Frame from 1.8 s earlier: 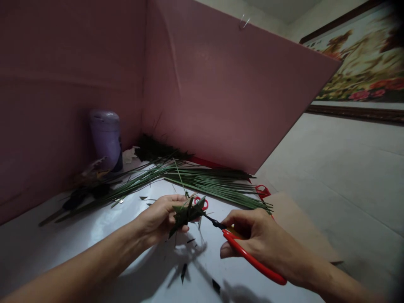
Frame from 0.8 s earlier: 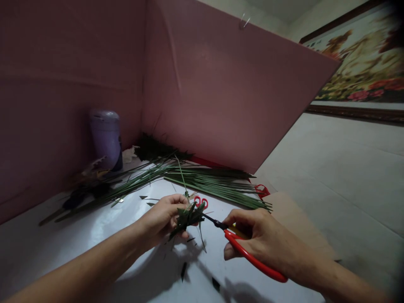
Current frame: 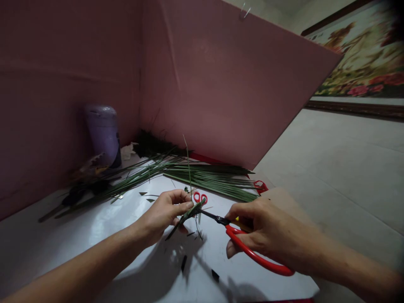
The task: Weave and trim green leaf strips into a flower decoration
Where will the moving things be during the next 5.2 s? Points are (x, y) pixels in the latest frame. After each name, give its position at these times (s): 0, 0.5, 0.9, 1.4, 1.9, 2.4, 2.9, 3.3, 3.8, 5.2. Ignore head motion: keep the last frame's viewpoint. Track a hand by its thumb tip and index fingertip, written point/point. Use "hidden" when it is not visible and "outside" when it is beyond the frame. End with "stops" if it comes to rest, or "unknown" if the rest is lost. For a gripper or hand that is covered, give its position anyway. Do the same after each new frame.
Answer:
woven green leaf decoration: (191, 213) (195, 211) (197, 211) (197, 211) (198, 211) (198, 210) (198, 210) (199, 211) (197, 204) (201, 206)
large scissors with red and yellow handles: (232, 227) (234, 227) (247, 242) (249, 248) (246, 244) (245, 246) (245, 246) (244, 247) (245, 246) (213, 225)
left hand: (198, 203)/(191, 207) (200, 203)/(195, 209) (198, 208)/(202, 211) (197, 209)/(201, 212) (197, 209)/(201, 212) (195, 208)/(200, 212) (196, 209)/(199, 213) (196, 209)/(200, 212) (195, 197)/(195, 202) (196, 206)/(198, 199)
right hand: (227, 244)/(237, 242) (228, 246)/(239, 243) (242, 263)/(245, 255) (255, 261)/(252, 257) (252, 264)/(244, 249) (249, 247)/(244, 244) (255, 253)/(244, 248) (249, 251)/(249, 255) (241, 248)/(246, 247) (208, 211)/(206, 205)

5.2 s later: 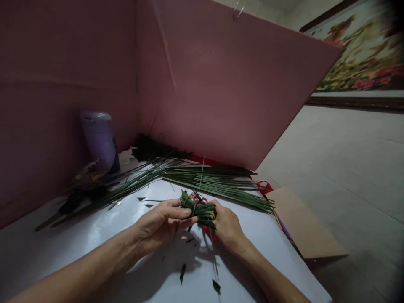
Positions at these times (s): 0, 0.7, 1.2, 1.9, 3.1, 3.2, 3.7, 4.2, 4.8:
woven green leaf decoration: (198, 211) (194, 211) (205, 230) (209, 241) (196, 213) (195, 213) (193, 220) (191, 231) (190, 238)
large scissors with red and yellow handles: (212, 231) (208, 218) stops
left hand: (193, 212)/(195, 204) (192, 211)/(193, 208) (204, 228)/(204, 220) (208, 236)/(208, 232) (198, 216)/(192, 207) (197, 216)/(191, 204) (193, 207)/(189, 197) (193, 219)/(201, 203) (195, 229)/(188, 222)
right hand: (208, 216)/(206, 209) (209, 214)/(204, 210) (218, 205)/(209, 207) (216, 213)/(212, 218) (210, 214)/(209, 220) (207, 215)/(211, 224) (207, 217)/(215, 225) (204, 222)/(213, 231) (205, 221)/(213, 231)

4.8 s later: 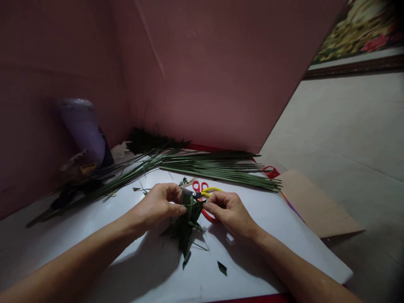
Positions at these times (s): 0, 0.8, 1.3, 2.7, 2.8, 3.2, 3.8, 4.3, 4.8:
woven green leaf decoration: (187, 221) (186, 224) (185, 225) (185, 229) (185, 229) (190, 225) (192, 208) (197, 207) (201, 202)
left hand: (191, 210)/(183, 204) (193, 210)/(185, 207) (191, 205)/(182, 208) (195, 212)/(191, 208) (195, 212)/(191, 208) (194, 202)/(192, 204) (187, 193)/(183, 192) (186, 190)/(186, 190) (188, 191)/(190, 189)
right hand: (203, 203)/(212, 212) (203, 205)/(212, 214) (205, 203)/(213, 213) (203, 205)/(213, 216) (204, 205)/(212, 215) (205, 201)/(212, 211) (215, 184)/(213, 186) (208, 194)/(204, 195) (207, 195)/(206, 194)

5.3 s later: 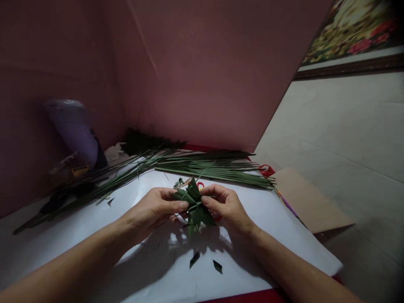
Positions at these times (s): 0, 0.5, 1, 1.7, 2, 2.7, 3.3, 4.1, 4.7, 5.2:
woven green leaf decoration: (195, 206) (181, 187) (178, 175) (181, 186) (183, 189) (186, 192) (186, 192) (184, 189) (168, 167) (171, 172)
large scissors with red and yellow handles: (199, 198) (200, 198) (199, 198) (207, 188) (207, 191) (208, 189) (208, 189) (208, 188) (206, 189) (206, 191)
left hand: (190, 205)/(191, 204) (177, 185)/(177, 185) (168, 172)/(171, 174) (172, 179)/(174, 183) (176, 181)/(177, 186) (177, 184)/(177, 190) (177, 184)/(176, 190) (175, 182)/(177, 187) (158, 165)/(156, 168) (160, 168)/(163, 170)
right hand: (202, 195)/(200, 194) (213, 208)/(208, 207) (216, 208)/(207, 206) (207, 203)/(201, 186) (206, 205)/(204, 191) (206, 200)/(207, 190) (207, 198)/(207, 191) (207, 193)/(209, 192) (209, 199)/(208, 194) (203, 203)/(206, 196)

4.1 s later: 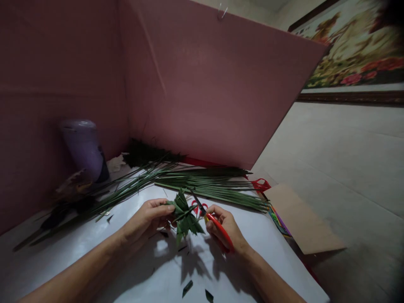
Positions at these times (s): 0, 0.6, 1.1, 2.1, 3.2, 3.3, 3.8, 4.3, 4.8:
woven green leaf decoration: (184, 215) (170, 191) (173, 197) (173, 198) (171, 188) (171, 187) (170, 187) (173, 185) (176, 187)
left hand: (177, 207)/(177, 213) (161, 189)/(159, 191) (163, 193)/(165, 194) (165, 193)/(166, 194) (159, 190)/(163, 190) (159, 190)/(161, 192) (160, 193)/(162, 192) (166, 197)/(168, 194) (171, 199)/(176, 192)
right hand: (206, 223)/(207, 218) (207, 229)/(206, 220) (201, 231)/(204, 222) (202, 233)/(206, 222) (201, 227)/(204, 216) (201, 227)/(204, 216) (200, 222)/(203, 209) (191, 225)/(188, 220) (182, 206)/(180, 214)

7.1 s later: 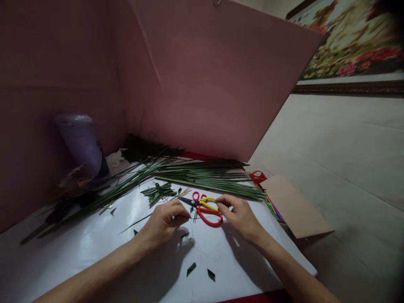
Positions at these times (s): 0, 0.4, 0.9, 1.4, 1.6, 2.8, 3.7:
large scissors with red and yellow handles: (200, 206) (203, 206) (203, 212) (194, 215) (192, 214) (220, 211) (221, 220)
thin leaf rib strip: (189, 216) (188, 210) (181, 194) (179, 196) (178, 195) (194, 210) (191, 223)
left hand: (185, 217)/(192, 221) (184, 208)/(188, 205) (180, 197)/(182, 200) (180, 197)/(182, 203) (180, 196)/(182, 204) (185, 211)/(190, 212) (185, 220)/(195, 225)
right hand: (220, 203)/(215, 207) (218, 215)/(208, 206) (203, 240)/(201, 207) (192, 229)/(191, 212) (190, 227)/(188, 211) (222, 211)/(221, 213) (211, 210)/(206, 211)

